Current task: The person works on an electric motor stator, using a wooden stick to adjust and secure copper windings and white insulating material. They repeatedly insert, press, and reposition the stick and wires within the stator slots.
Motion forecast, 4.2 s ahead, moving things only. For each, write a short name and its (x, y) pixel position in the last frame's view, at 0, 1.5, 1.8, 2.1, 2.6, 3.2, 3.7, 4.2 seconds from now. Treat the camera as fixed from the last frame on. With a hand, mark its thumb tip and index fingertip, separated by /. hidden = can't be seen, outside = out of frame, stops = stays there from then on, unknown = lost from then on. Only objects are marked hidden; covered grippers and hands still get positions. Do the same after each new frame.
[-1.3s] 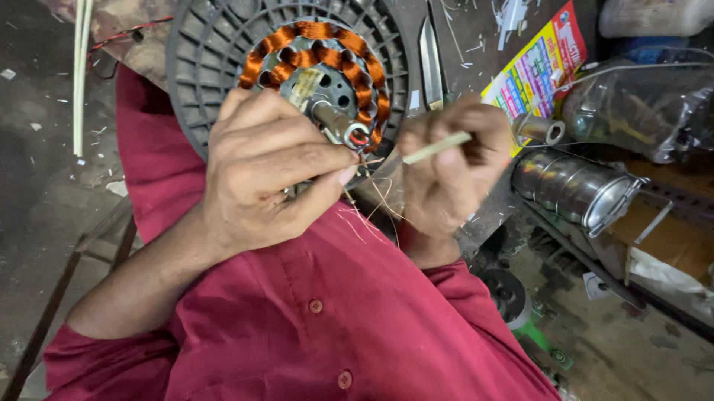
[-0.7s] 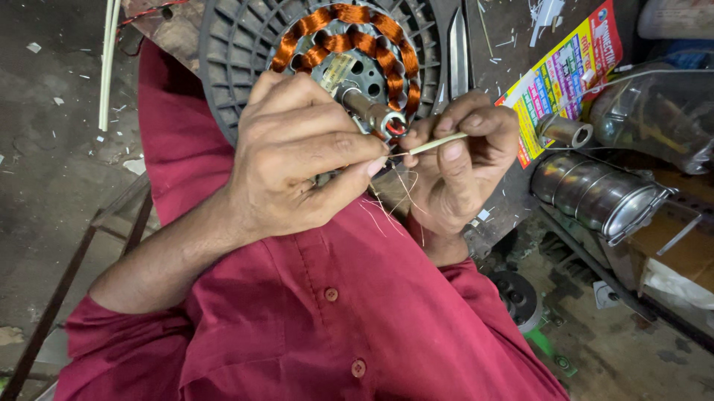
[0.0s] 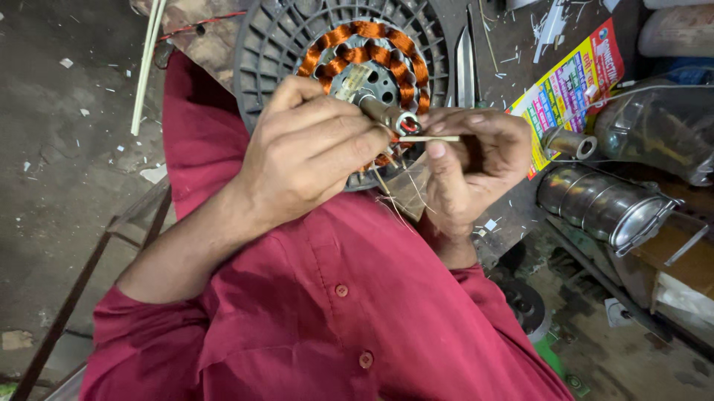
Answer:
short cream stick-like insulating sleeve: (430, 139) (429, 129) (437, 128) (481, 102) (443, 134) (434, 144) (416, 149) hidden
left hand: (373, 142)/(388, 132) (384, 163)/(381, 153) (383, 165)/(378, 156) (381, 164)/(378, 156) (383, 159)/(392, 150) (389, 161)/(393, 149) (407, 186)/(383, 149) (361, 146)/(374, 134)
right hand: (432, 141)/(471, 128) (388, 196)/(400, 148) (405, 158)/(413, 150) (510, 141)/(479, 107) (440, 143)/(480, 117) (448, 147)/(478, 128) (418, 156)/(433, 131) (402, 146)/(419, 136)

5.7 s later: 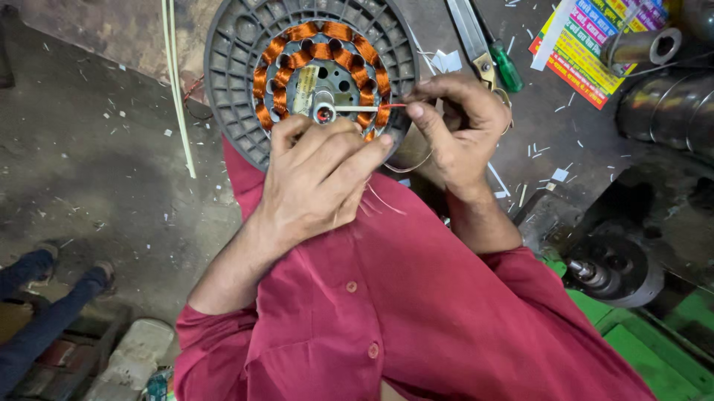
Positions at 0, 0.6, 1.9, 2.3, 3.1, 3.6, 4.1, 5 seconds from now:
motor stator with copper windings: (322, 88) (321, 82) (297, 101) (297, 93) (298, 96) (301, 98) (290, 100) (299, 93)
short cream stick-like insulating sleeve: (356, 108) (343, 117) hidden hidden hidden hidden hidden hidden
left hand: (369, 160)/(389, 138) (346, 150)/(366, 145) (368, 150)/(374, 142) (358, 151)/(365, 142) (374, 151)/(368, 145) (373, 154)/(368, 146) (366, 159)/(365, 146) (362, 162)/(367, 153)
right hand: (412, 104)/(423, 89) (393, 131)/(413, 103) (409, 161)/(412, 154) (398, 132)/(407, 137) (394, 119)/(404, 114) (393, 120)/(401, 120) (390, 166)/(397, 168) (391, 137)/(393, 143)

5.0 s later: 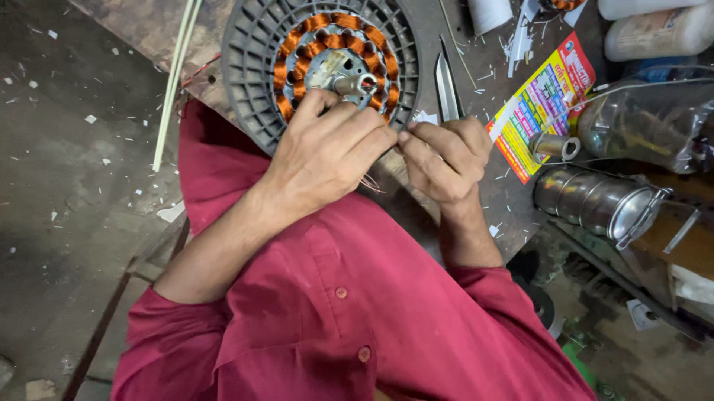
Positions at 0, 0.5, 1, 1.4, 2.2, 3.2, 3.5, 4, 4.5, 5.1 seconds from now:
motor stator with copper windings: (336, 74) (335, 69) (331, 66) (327, 70) (339, 61) (354, 61) (360, 77) (359, 58) (350, 63) (340, 64)
left hand: (380, 144)/(387, 136) (372, 144)/(380, 138) (368, 146)/(376, 137) (367, 145)/(375, 136) (379, 153)/(385, 144) (389, 163)/(397, 154) (397, 166)/(405, 156) (396, 166)/(400, 157) (382, 144)/(391, 125) (377, 138)/(383, 119)
right hand: (399, 134)/(404, 137) (400, 134)/(405, 130) (398, 137)/(410, 125) (398, 129)/(399, 130) (391, 157)/(399, 155) (387, 176)/(402, 187) (391, 174)/(395, 178) (392, 171)/(396, 166) (377, 169)/(400, 141) (395, 136)/(400, 136)

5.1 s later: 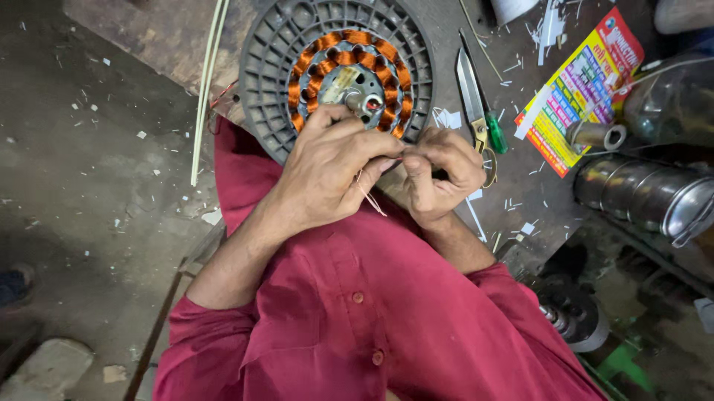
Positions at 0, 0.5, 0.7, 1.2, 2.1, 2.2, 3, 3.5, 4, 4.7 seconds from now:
motor stator with copper windings: (349, 92) (357, 97) (360, 102) (358, 100) (353, 91) (354, 91) (356, 92) (357, 94) (361, 97) (365, 90)
short cream stick-like insulating sleeve: hidden (353, 177) (353, 177) (353, 177) (353, 177) (353, 177) hidden hidden hidden (392, 147)
left hand: (389, 163)/(392, 148) (368, 198)/(330, 120) (375, 199)/(302, 101) (348, 171)/(319, 90) (368, 156)/(363, 146) (371, 155)/(366, 144) (372, 145)/(371, 141) (386, 150)/(384, 142) (385, 157)/(383, 146) (381, 152)/(389, 144)
right hand: (407, 159)/(414, 156) (408, 184)/(428, 158) (417, 162)/(399, 146) (373, 183)/(377, 163) (388, 155)/(392, 134) (384, 149)/(390, 136) (401, 151)/(408, 135) (402, 156)/(409, 153) (407, 149)/(417, 152) (406, 133)/(414, 130)

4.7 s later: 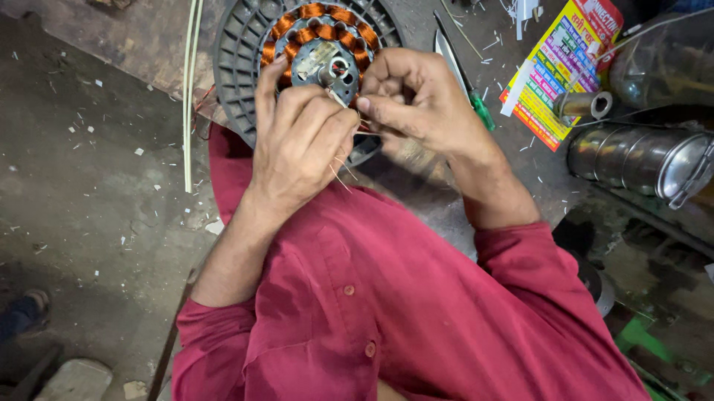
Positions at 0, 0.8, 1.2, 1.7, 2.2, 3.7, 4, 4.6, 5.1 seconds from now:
motor stator with copper windings: (321, 67) (334, 65) (332, 56) (341, 63) (339, 64) (339, 60) (333, 58) (334, 52) (345, 68)
short cream stick-like insulating sleeve: (337, 99) hidden hidden hidden hidden hidden (345, 77) (356, 76) (379, 63)
left hand: (347, 129)/(352, 118) (366, 132)/(364, 118) (371, 118)/(370, 112) (369, 124)/(376, 126) (373, 129)/(380, 124) (367, 126)/(358, 114) (355, 121)/(340, 110) (355, 108)/(339, 97) (354, 167)/(282, 47)
right hand: (368, 106)/(376, 103) (385, 126)/(391, 115) (377, 125)/(387, 111) (425, 108)/(427, 101) (407, 106)/(421, 94) (381, 147)/(388, 114) (364, 139)/(361, 116) (352, 109)/(369, 106) (421, 118)/(427, 35)

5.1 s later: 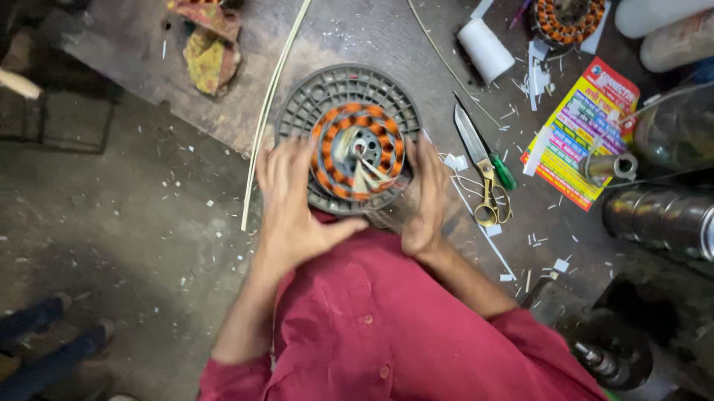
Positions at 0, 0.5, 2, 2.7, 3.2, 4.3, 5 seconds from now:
motor stator with copper windings: (357, 150) (342, 150) (349, 148) (349, 146) (348, 146) (349, 147) (349, 153)
left hand: (366, 224)/(312, 137) (375, 209)/(353, 176) (381, 194)/(382, 186) (372, 186)/(387, 172) (367, 188)/(383, 173) (380, 192)/(392, 175) (377, 199)/(389, 187)
right hand: (412, 189)/(422, 126) (403, 186)/(408, 175) (400, 206)/(405, 200) (397, 196)/(403, 185) (398, 198)/(405, 194) (407, 171)/(409, 171) (401, 198)/(406, 198)

